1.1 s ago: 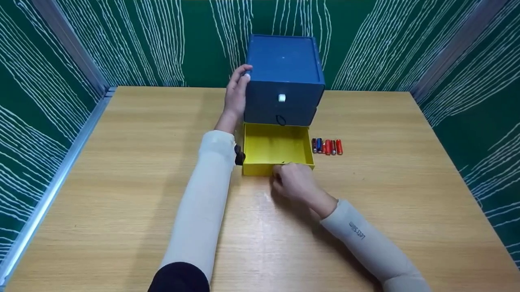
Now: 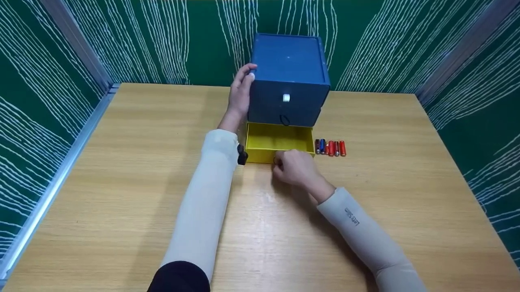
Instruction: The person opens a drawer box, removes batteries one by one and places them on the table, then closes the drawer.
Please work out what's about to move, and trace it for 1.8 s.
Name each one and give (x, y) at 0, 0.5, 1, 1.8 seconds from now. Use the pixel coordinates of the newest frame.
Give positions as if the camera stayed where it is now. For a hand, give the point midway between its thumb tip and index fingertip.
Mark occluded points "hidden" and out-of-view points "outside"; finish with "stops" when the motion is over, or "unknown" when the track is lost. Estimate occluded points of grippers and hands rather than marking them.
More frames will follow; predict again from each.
yellow plastic drawer: (280, 144) (279, 139) (279, 135) (276, 130)
right hand: (287, 165) (287, 158) (288, 153) (285, 143)

